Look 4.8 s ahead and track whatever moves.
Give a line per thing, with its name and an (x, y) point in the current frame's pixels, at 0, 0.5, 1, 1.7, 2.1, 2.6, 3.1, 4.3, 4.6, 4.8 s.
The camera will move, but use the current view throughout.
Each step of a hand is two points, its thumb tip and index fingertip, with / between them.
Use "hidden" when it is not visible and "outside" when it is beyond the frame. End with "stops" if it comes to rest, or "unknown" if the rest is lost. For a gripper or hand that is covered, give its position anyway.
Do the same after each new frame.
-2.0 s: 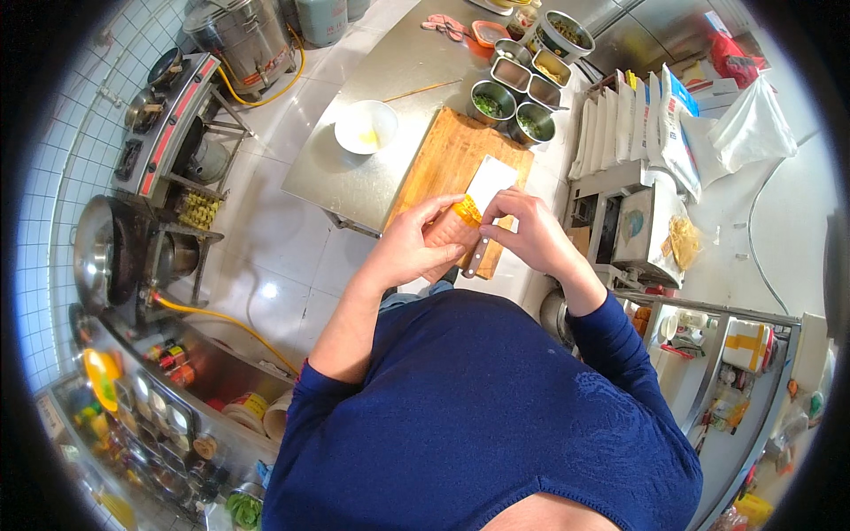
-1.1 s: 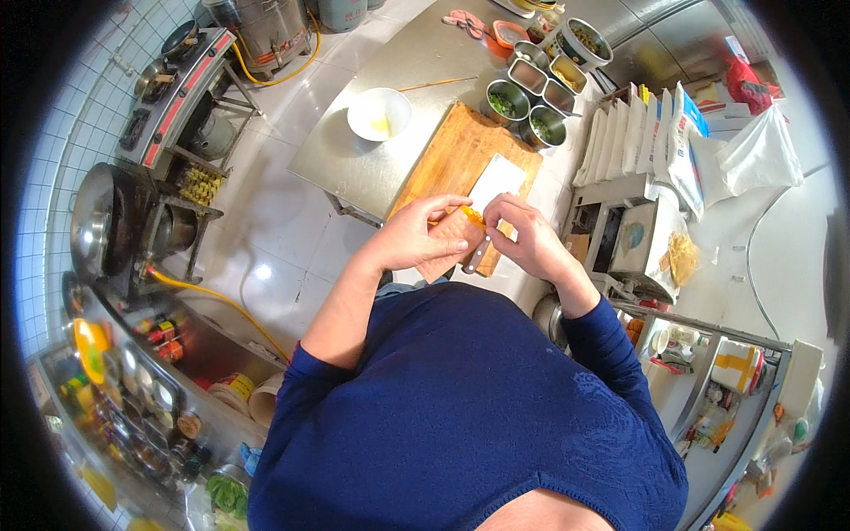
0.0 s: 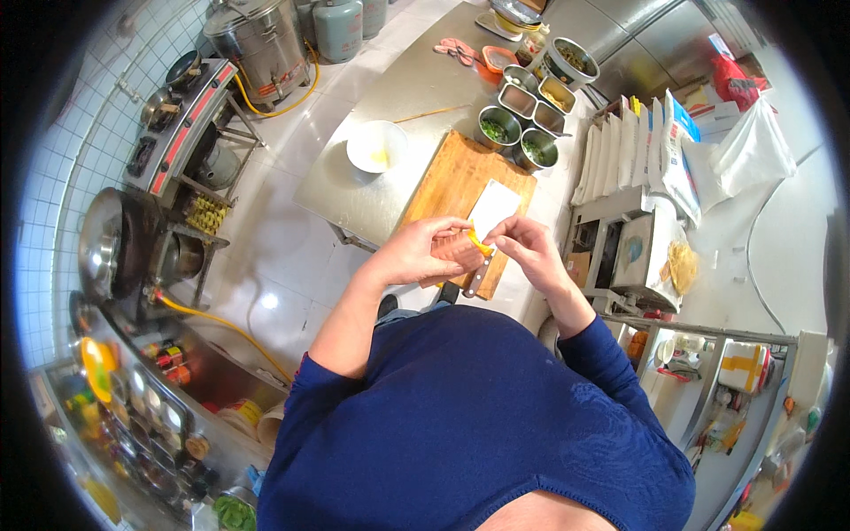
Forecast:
pink luncheon meat block: (453, 255) (447, 252) (434, 242) (443, 242) (440, 240) (443, 243) (451, 233) (445, 240) (451, 251) (451, 254)
yellow plastic wrapper: (478, 242) (462, 225) (454, 223) (460, 221) (458, 218) (465, 221) (470, 198) (449, 195) (452, 206) (452, 214)
left hand: (459, 272)/(470, 229) (457, 262)/(451, 235) (442, 253)/(440, 230) (445, 248)/(452, 228) (439, 247)/(444, 226) (455, 259)/(452, 234) (461, 228)/(460, 217) (458, 248)/(454, 226) (462, 254)/(460, 231) (461, 260)/(461, 235)
right hand: (490, 242)/(489, 239) (475, 254)/(484, 248) (469, 246)/(476, 239) (460, 251)/(471, 245) (461, 247)/(470, 244) (473, 243)/(476, 247) (479, 236)/(491, 233) (472, 236)/(480, 241) stops

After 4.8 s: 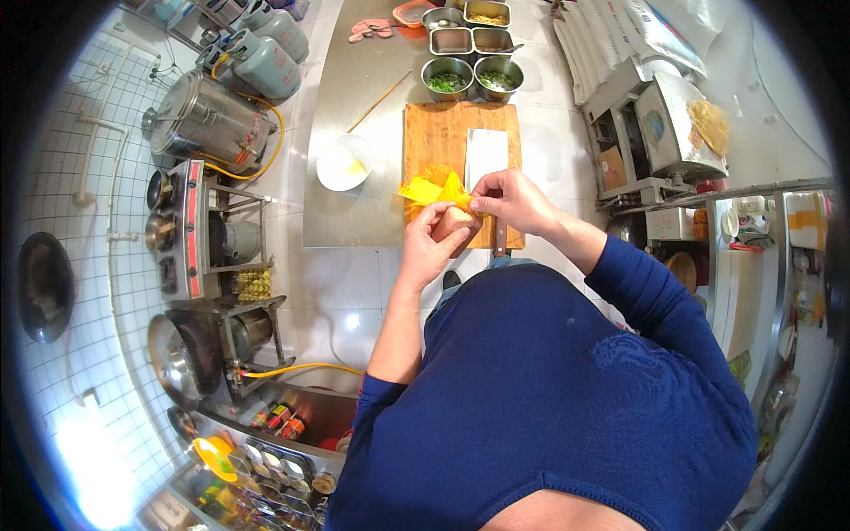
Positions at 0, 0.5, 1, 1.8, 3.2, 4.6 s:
pink luncheon meat block: (456, 228) (451, 243) (463, 250) (468, 236) (474, 242) (575, 329)
yellow plastic wrapper: (436, 191) (436, 197) (441, 199) (464, 196) (499, 226) (608, 439)
left hand: (467, 230)/(456, 206) (449, 226)/(448, 206) (462, 234)/(471, 218) (458, 201)/(489, 207) (479, 258)/(487, 236) (585, 330)/(583, 307)
right hand: (471, 204)/(475, 208) (469, 225)/(469, 212) (479, 218)/(478, 213) (485, 199)/(489, 197) (494, 216)/(496, 219) (626, 440)/(627, 439)

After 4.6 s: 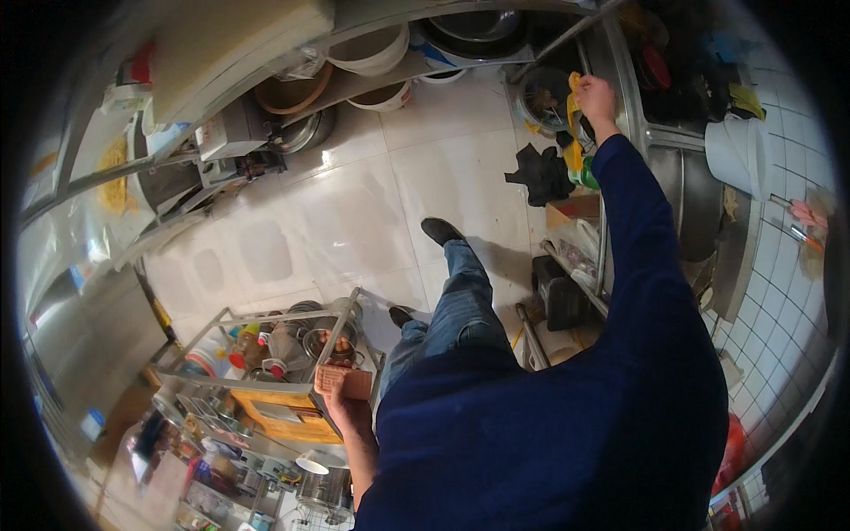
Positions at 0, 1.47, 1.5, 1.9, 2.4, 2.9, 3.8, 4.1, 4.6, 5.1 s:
pink luncheon meat block: (344, 382) (321, 404) (322, 407) (334, 431) (284, 421) (307, 416) stops
steel cleaver: (278, 413) (278, 413) (278, 413) (276, 411) (263, 385) (257, 398) (270, 424) (271, 439) (269, 439) (277, 432)
left hand: (339, 380)/(327, 360) (312, 415)/(308, 396) (311, 420)/(309, 402) (328, 436)/(332, 435) (287, 419)/(284, 424) (313, 424)/(314, 418) (301, 400)/(299, 418) (307, 402)/(301, 405) stops
right hand: (578, 86)/(576, 84) (366, 315)/(367, 312) (357, 323)/(357, 319) (313, 389)/(289, 387) (285, 351)/(271, 340) (265, 353)/(257, 354) (269, 388)/(268, 378) (271, 400)/(270, 395) (269, 402)/(269, 396) (274, 392)/(276, 386)

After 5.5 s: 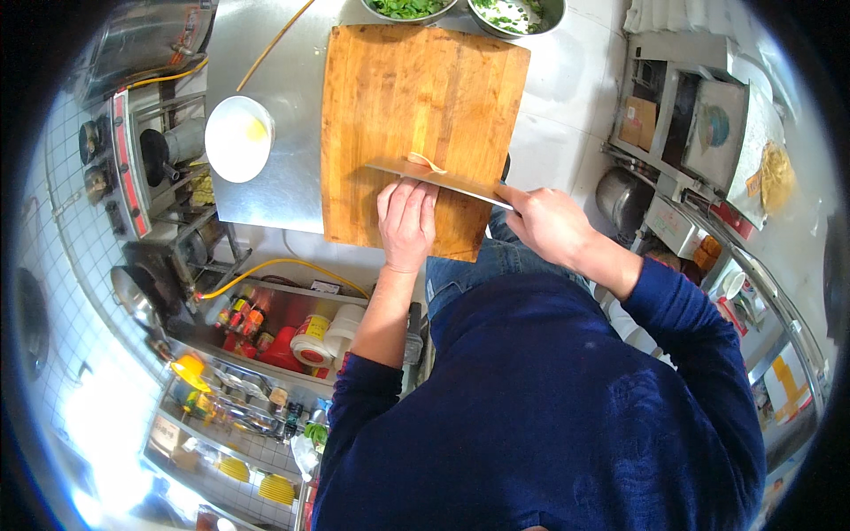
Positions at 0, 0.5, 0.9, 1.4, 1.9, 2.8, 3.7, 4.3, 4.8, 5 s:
steel cleaver: (437, 182) (440, 192) (425, 183) (439, 192) (428, 187) (433, 191) (433, 193) (433, 170) (430, 194) (419, 190)
right hand: (509, 216)/(509, 200) (527, 231)/(520, 213) (513, 218)/(504, 202) (527, 223)/(526, 214) (519, 221)/(518, 211) (524, 226)/(526, 217) (530, 227)/(520, 214) (499, 206)/(499, 197) (528, 227)/(520, 213) (517, 220)/(509, 207)

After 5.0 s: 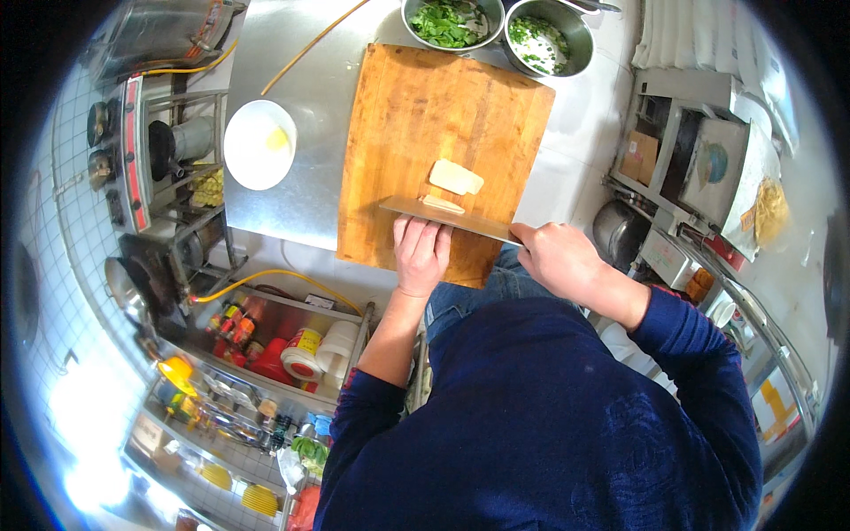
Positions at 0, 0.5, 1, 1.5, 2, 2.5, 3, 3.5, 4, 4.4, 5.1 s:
steel cleaver: (448, 219) (448, 216) (449, 222) (449, 210) (451, 223) (442, 213) (459, 198) (465, 214) (507, 240) (506, 261) (518, 257)
square steel container: hidden hidden hidden hidden hidden hidden outside outside outside outside (459, 102)
luncheon meat slice: hidden hidden hidden hidden hidden (463, 201) (446, 173) (468, 161) (474, 165) stops
left hand: (445, 225)/(442, 215) (444, 227)/(440, 217) (442, 227)/(438, 216) (444, 226)/(440, 218) (444, 226)/(440, 217) (442, 226)/(437, 216) (396, 189)/(379, 166) (450, 170)/(448, 162) outside outside (428, 125)/(442, 132)
right hand: (528, 251)/(521, 238) (531, 249)/(517, 231) (526, 253)/(530, 248) (521, 247)/(520, 238) (528, 255)/(531, 250) (511, 245)/(512, 236) (527, 225)/(528, 196) (528, 238)/(534, 221) (540, 309)/(542, 290) (516, 328)/(523, 312) (530, 315)/(535, 300)

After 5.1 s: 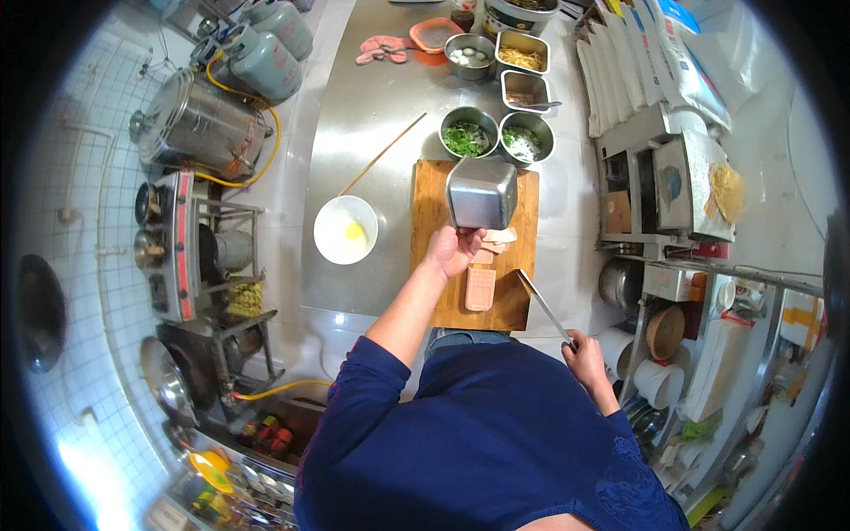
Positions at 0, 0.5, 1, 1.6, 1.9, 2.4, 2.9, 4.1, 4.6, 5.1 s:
steel cleaver: (543, 304) (551, 303) (550, 304) (545, 304) (546, 306) (539, 308) (532, 303) (511, 278) (495, 288) (493, 292)
square steel container: (481, 194) (475, 193) (444, 180) (381, 177) stops
left hand: (461, 216)/(472, 219) (472, 217)/(485, 217) (425, 202)/(420, 218) (369, 172)/(357, 169) (390, 187)/(393, 178) (384, 191)/(386, 190) (453, 137)/(452, 130) (488, 310)/(460, 298) (486, 296)/(481, 289) (484, 300)/(481, 294)
right hand: (565, 346)/(565, 334) (575, 345)/(576, 336) (572, 347)/(574, 341) (568, 349)/(569, 338) (568, 348)/(569, 336) (562, 353)/(562, 341) (561, 350)/(559, 338) (566, 289)/(558, 281) (549, 294)/(548, 286) (552, 296)/(545, 290)

